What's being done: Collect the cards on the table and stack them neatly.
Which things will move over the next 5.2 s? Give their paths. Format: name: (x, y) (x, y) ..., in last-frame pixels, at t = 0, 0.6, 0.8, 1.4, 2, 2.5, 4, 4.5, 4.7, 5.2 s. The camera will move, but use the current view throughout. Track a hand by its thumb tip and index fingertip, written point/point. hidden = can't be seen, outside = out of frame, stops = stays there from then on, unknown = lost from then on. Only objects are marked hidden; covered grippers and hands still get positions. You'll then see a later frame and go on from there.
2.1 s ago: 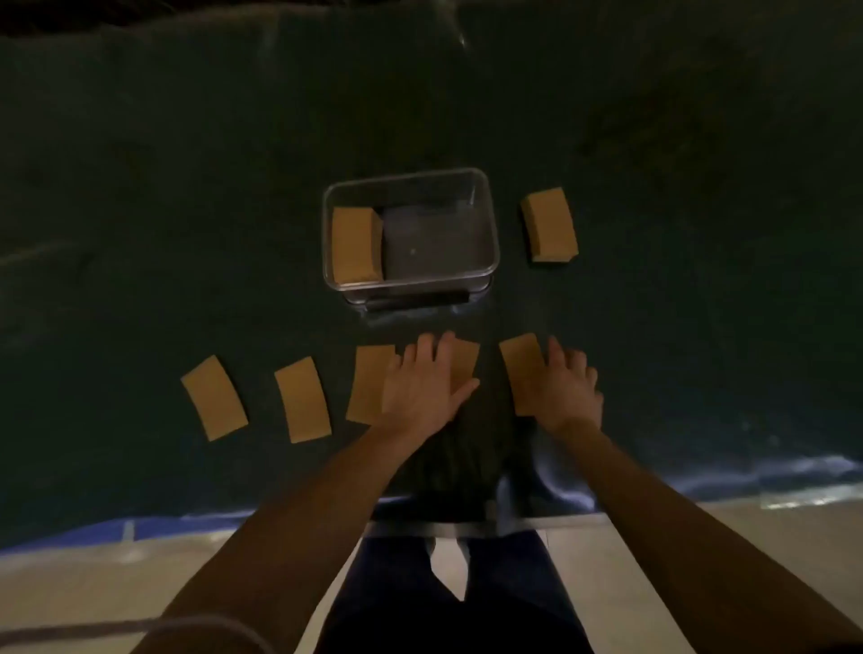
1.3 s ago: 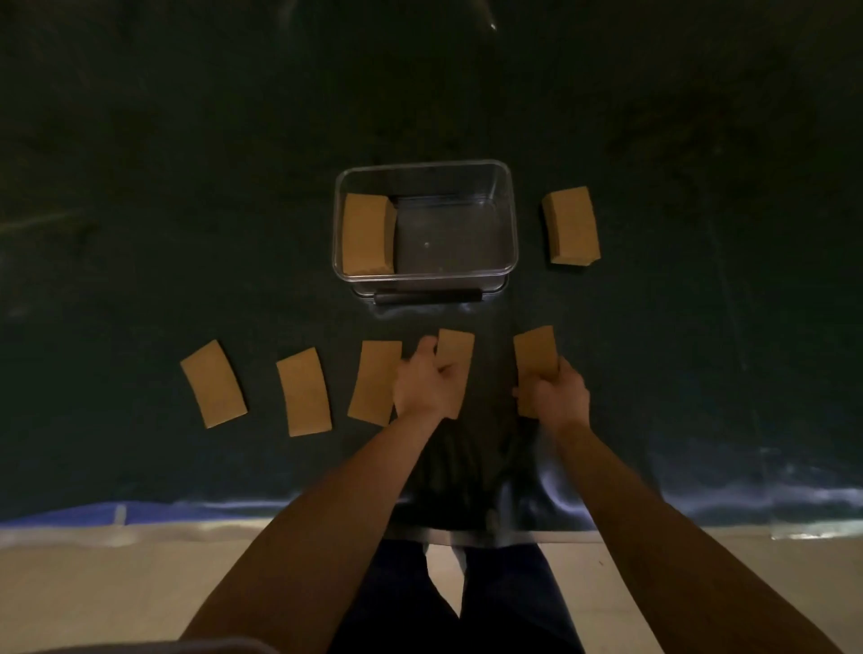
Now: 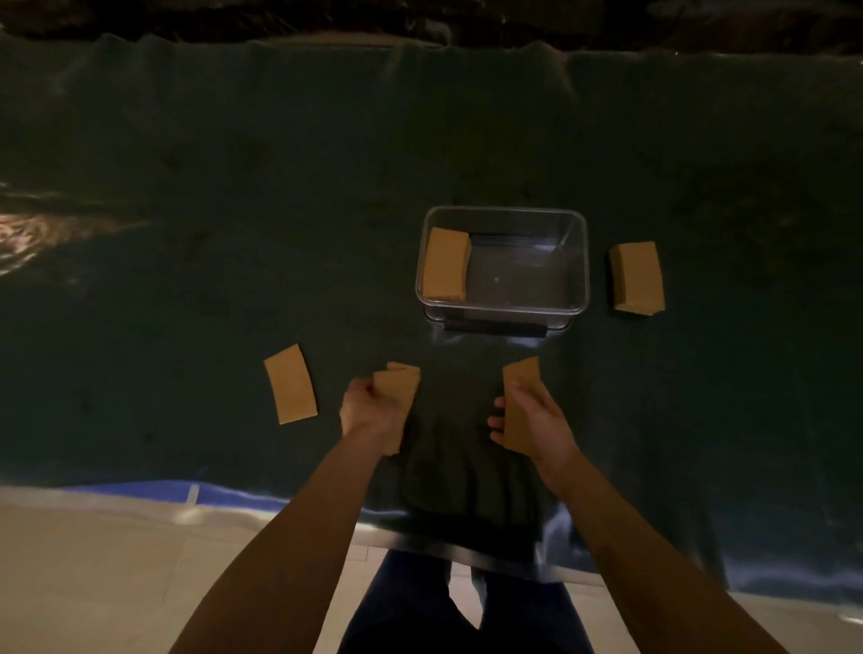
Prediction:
brown cardboard card: (394, 407) (485, 415) hidden hidden hidden hidden hidden hidden hidden hidden
brown cardboard card: (522, 403) (500, 403) (491, 409) (478, 431) (443, 408) (447, 372) (470, 382) (617, 383) (690, 366) (743, 347)
left hand: (403, 403)/(386, 386) (500, 409)/(461, 351) (494, 474)/(500, 342) (472, 489)/(520, 372) (437, 457)/(484, 349) (307, 385)/(277, 340) (469, 446)/(501, 305) (616, 442)/(683, 321) (688, 421)/(760, 303) (737, 399)/(806, 283)
right hand: (502, 385)/(499, 389) (485, 387)/(467, 393) (471, 404)/(453, 402) (486, 356)/(444, 372) (446, 343)/(427, 346) (477, 314)/(416, 352) (497, 313)/(457, 334) (649, 304)/(577, 334) (728, 284)/(645, 317) (754, 272)/(733, 289)

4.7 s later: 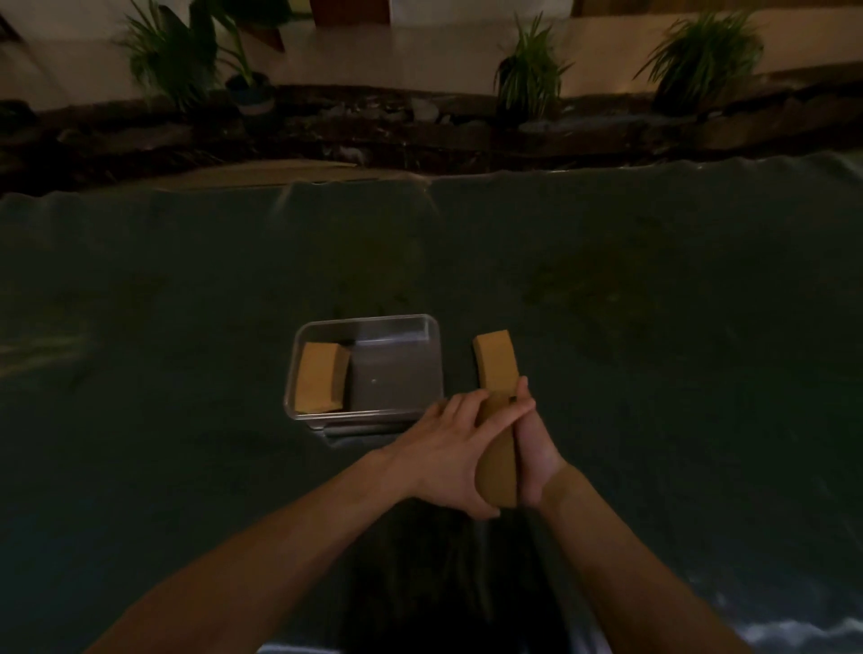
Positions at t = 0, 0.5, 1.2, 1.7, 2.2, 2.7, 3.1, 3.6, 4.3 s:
brown cardboard card: (498, 454) (540, 430) (515, 380) (513, 358) hidden hidden hidden hidden hidden
stack of brown cardboard cards: (496, 360) (496, 360) (496, 360) (496, 360) (498, 359) (496, 360) (495, 360) (509, 365) (450, 406)
left hand: (498, 510)/(533, 394) (544, 479)/(572, 370) (520, 421)/(534, 325) (495, 359)/(492, 354) (486, 355)/(479, 353) (483, 360)/(473, 354) (489, 356)/(467, 351) (505, 366)/(493, 363) (435, 432)/(433, 402)
right hand: (518, 376)/(466, 411) (541, 362)/(526, 379) (512, 368)/(506, 368) (521, 354)/(517, 355) (508, 349)/(516, 348) (505, 353)/(515, 348) (504, 354)/(509, 353) (515, 361)/(510, 360) (431, 438)/(442, 383)

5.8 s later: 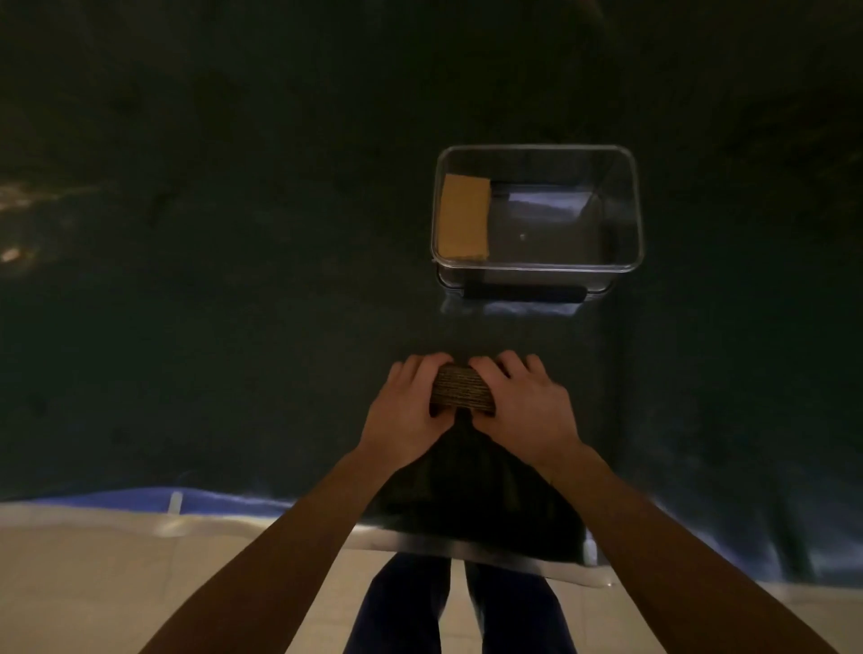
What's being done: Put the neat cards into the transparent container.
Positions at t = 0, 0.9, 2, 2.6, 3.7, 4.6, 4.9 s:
stack of brown cardboard cards: (462, 387) (467, 389) (468, 386) (494, 390) (488, 384) (471, 382) (473, 371)
left hand: (453, 409)/(448, 356) (455, 415)/(426, 344) (459, 387)/(443, 349) (470, 410)/(471, 364) (462, 411)/(460, 363) (442, 404)/(443, 362) (439, 396)/(438, 349)
right hand: (472, 411)/(472, 363) (472, 411)/(475, 366) (473, 411)/(481, 367) (493, 421)/(512, 345) (516, 405)/(540, 361) (485, 411)/(498, 368) (488, 402)/(500, 353)

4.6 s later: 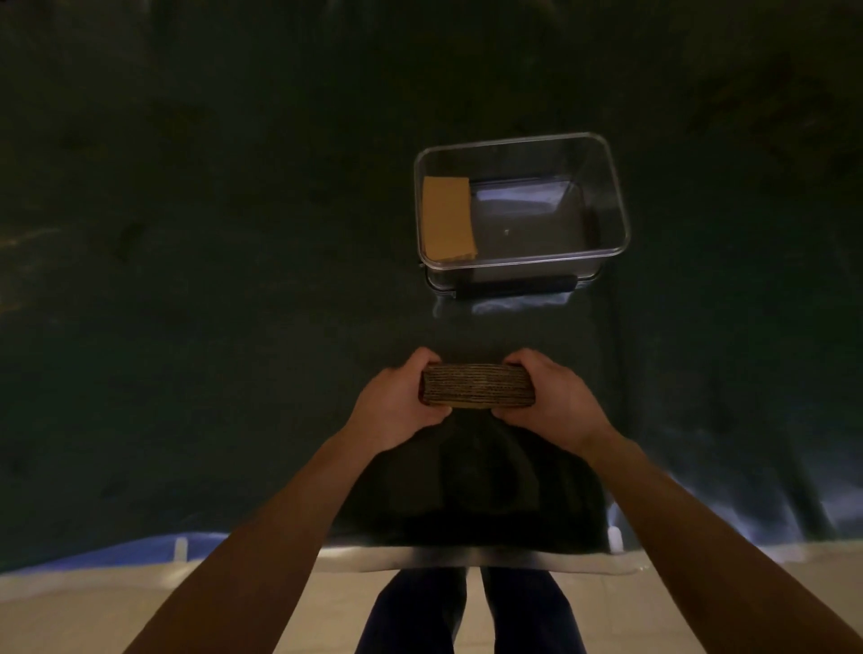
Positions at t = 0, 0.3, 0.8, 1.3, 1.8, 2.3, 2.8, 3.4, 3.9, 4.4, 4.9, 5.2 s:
stack of brown cardboard cards: (476, 386) (477, 374) (479, 383) (480, 384) (473, 388) (471, 385) (461, 321) (475, 282) (602, 167) (584, 288) (537, 355) (533, 348)
left hand: (449, 411)/(444, 369) (445, 404)/(438, 356) (441, 411)/(438, 368) (442, 408)/(436, 367) (440, 411)/(434, 373) (437, 414)/(435, 377) (436, 342)/(427, 301) (469, 270)/(449, 214) (620, 208)/(598, 92) (587, 338)/(578, 260) (548, 390)/(533, 332) (544, 384)/(531, 327)
right hand: (494, 413)/(500, 368) (496, 403)/(502, 352) (499, 411)/(507, 362) (501, 408)/(507, 359) (501, 409)/(508, 366) (500, 408)/(504, 369) (476, 386)/(487, 341) (460, 331)/(495, 240) (590, 222)/(609, 97) (581, 332)/(580, 262) (530, 388)/(537, 342) (533, 374)/(535, 330)

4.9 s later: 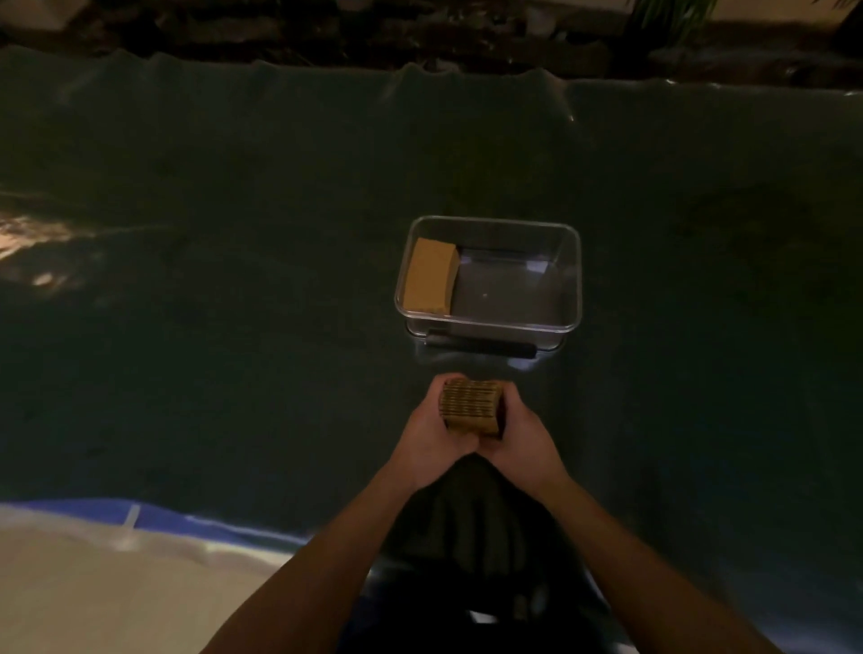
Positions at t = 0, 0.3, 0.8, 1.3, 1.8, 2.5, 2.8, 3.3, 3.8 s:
stack of brown cardboard cards: (472, 406) (471, 399) (477, 371) (552, 305) (541, 252) (540, 287) (544, 297) stops
left hand: (477, 440)/(471, 384) (476, 435)/(469, 379) (480, 395)/(475, 356) (552, 281)/(542, 275) (539, 235)/(522, 242) (535, 272)/(523, 273) (538, 285)/(531, 281) (538, 286)/(536, 298) (537, 286)/(535, 298)
right hand: (458, 433)/(476, 394) (466, 423)/(478, 383) (459, 413)/(474, 360) (537, 309)/(550, 271) (535, 229)/(541, 229) (580, 250)/(576, 245) stops

